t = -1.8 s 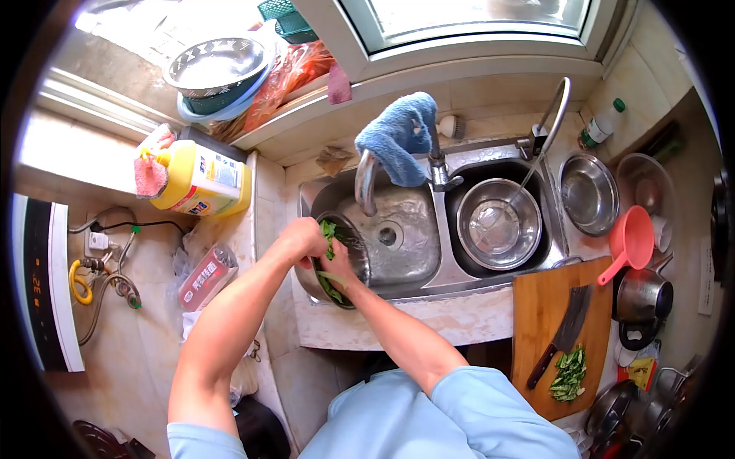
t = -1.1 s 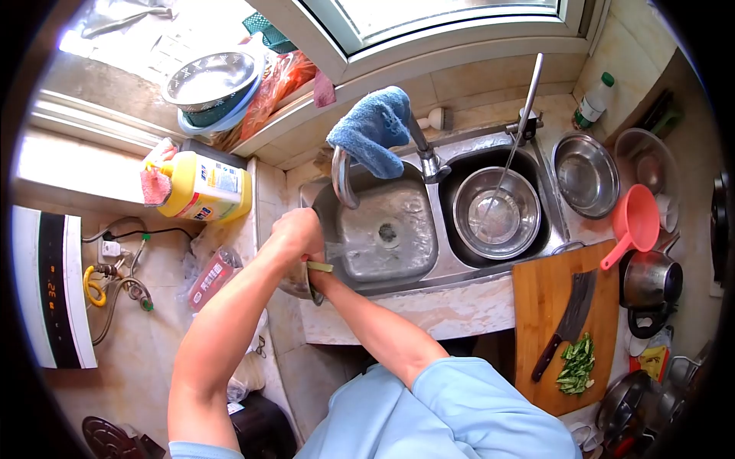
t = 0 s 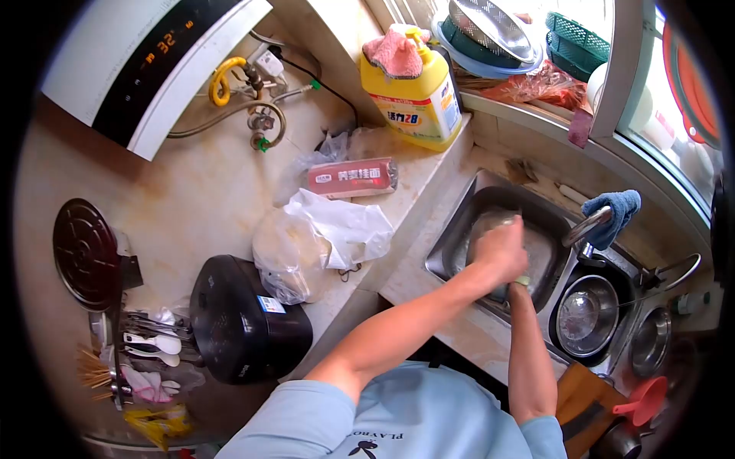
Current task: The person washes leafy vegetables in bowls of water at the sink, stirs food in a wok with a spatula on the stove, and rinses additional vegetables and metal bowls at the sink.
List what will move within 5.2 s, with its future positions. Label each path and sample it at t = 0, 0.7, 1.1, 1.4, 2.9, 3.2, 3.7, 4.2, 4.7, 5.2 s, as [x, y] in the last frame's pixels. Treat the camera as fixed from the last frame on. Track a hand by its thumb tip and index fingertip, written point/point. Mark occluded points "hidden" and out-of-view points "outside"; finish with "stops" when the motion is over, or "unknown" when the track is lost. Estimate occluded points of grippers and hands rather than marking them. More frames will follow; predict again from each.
stainless steel bowl: [491, 243] [478, 290] [477, 295] [498, 286] [534, 288] [521, 275] [501, 222] [491, 223] [483, 249] [491, 249]
bunch of leafy greens: hidden [466, 289] [472, 290] [514, 284] [526, 285] [593, 303] [588, 320] stops
left hand: [514, 248]/[513, 218] [440, 300]/[437, 272] [434, 299]/[435, 287] [466, 292]/[465, 285] [497, 288]/[488, 287] [485, 279]/[476, 280] [483, 250]/[479, 261] [471, 240]/[467, 246] [452, 244]/[445, 246] [469, 243]/[462, 243]
right hand: [493, 246]/[503, 231] [461, 309]/[473, 273] [479, 298]/[496, 267] [518, 300]/[548, 277] [527, 283]/[539, 269] [599, 291]/[611, 282] [573, 304]/[573, 305] [527, 275]/[538, 261] [590, 255]/[590, 253] [539, 284]/[543, 281]

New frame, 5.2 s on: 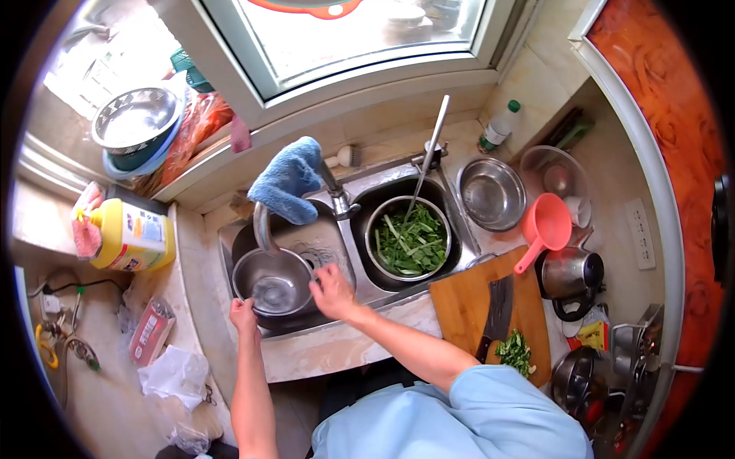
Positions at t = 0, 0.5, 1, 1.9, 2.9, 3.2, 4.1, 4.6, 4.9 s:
stainless steel bowl: [273, 283] [307, 274] [313, 291] stops
left hand: [252, 299]/[246, 305] [289, 298]/[284, 303] [326, 322]/[339, 315] outside outside outside outside outside outside
right hand: [314, 282]/[317, 274] [319, 330]/[322, 337] [400, 422]/[403, 418] outside outside unknown

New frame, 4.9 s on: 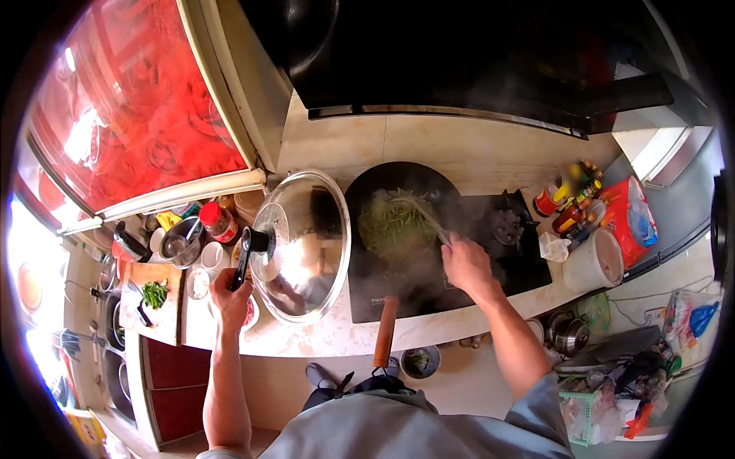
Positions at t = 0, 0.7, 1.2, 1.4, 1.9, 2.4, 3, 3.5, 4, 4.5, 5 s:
metal spatula: [431, 220] [465, 203] [425, 226] [426, 230] [422, 257] [417, 218] [423, 245] [423, 235] [407, 245] [412, 217] [450, 230]
steel wok lid with black handle: [299, 247] [313, 247] [302, 255] [299, 256] [300, 265] [295, 265] [295, 262] [301, 268] stops
green beans: [396, 223] [395, 223] [385, 220] [374, 240] [379, 236] [379, 222] [379, 228] [390, 230] [396, 225] [398, 231] [408, 235]
left hand: [247, 282]/[244, 277] [253, 282]/[250, 276] [241, 293]/[238, 288] [241, 295]/[237, 289] [239, 305]/[237, 301] [236, 302]/[234, 299] [236, 299]/[234, 296] [240, 303]/[237, 299] [243, 302]/[240, 296] [244, 302]/[241, 297] [248, 298]/[244, 291]
right hand: [446, 250]/[455, 246] [491, 229]/[496, 232] [446, 242]/[459, 250] [465, 253]/[471, 251] [441, 258]/[443, 272] [441, 237]/[450, 243] [455, 273]/[448, 248] [466, 257]/[459, 240] [436, 262]/[437, 258] [438, 243]/[430, 224] [474, 257]/[473, 241]

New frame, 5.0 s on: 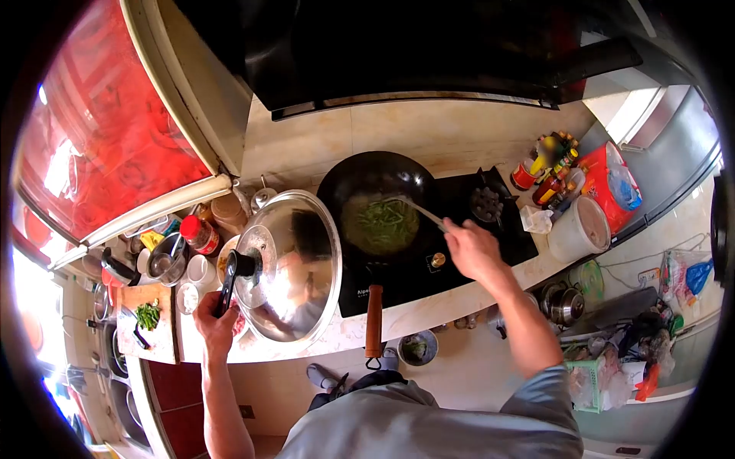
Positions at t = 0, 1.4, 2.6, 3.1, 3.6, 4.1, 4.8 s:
metal spatula: [424, 212] [440, 244] [514, 255] [413, 274] [237, 362] [256, 296] [216, 328]
steel wok lid with black handle: [287, 266] [318, 229] [381, 208] [374, 202] stops
green beans: [381, 221] [408, 215] hidden hidden hidden hidden hidden
left hand: [233, 305]/[229, 298] [262, 248]/[256, 241] [368, 205]/[358, 187] [333, 254]/[316, 237] [272, 431]/[273, 430] [243, 439]/[246, 439] [182, 428]/[188, 425]
right hand: [451, 236]/[449, 221] [469, 268]/[459, 251] [520, 301]/[505, 296] [465, 334]/[447, 345] [301, 394]/[297, 389] [295, 328]/[292, 312] [212, 364]/[221, 368]

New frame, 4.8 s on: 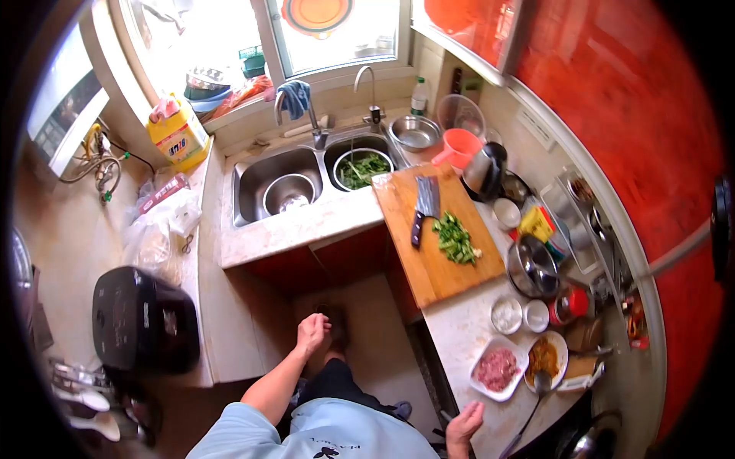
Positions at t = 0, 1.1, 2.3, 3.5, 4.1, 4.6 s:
left hand: [321, 315]/[328, 320] [318, 167]/[328, 171] [256, 180]/[256, 182] [358, 179]/[359, 170] [345, 161]/[346, 161] [349, 159]/[349, 160]
right hand: [476, 403]/[469, 407] [371, 147]/[355, 155] [307, 162]/[310, 167] [359, 181]/[363, 172] [355, 151]/[352, 144] [353, 157]/[356, 159]

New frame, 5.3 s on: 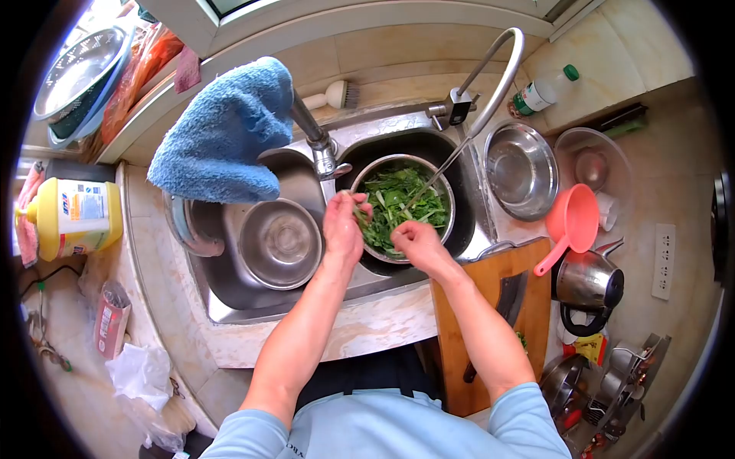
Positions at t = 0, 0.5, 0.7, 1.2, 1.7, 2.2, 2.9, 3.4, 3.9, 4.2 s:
bunch of leafy greens: [400, 207] [406, 211] [406, 202] [406, 201] [398, 203] [401, 216] [403, 204] [400, 218] [390, 199] [374, 208]
left hand: [350, 195]/[353, 191] [394, 191]/[399, 177] [389, 225]/[402, 204] [391, 220]/[388, 185] [385, 218]/[396, 202] [393, 199]/[404, 177] [383, 211]/[392, 193] [397, 200]/[400, 184] [367, 182]/[366, 176] [339, 192]/[350, 188]
right hand: [393, 236]/[394, 240] [433, 192]/[431, 189] [416, 234]/[417, 203] [424, 212]/[417, 194] [414, 215]/[410, 195] [413, 203]/[413, 184] [423, 218]/[417, 192] [417, 203]/[414, 190] [405, 231]/[404, 228] [413, 218]/[416, 217]

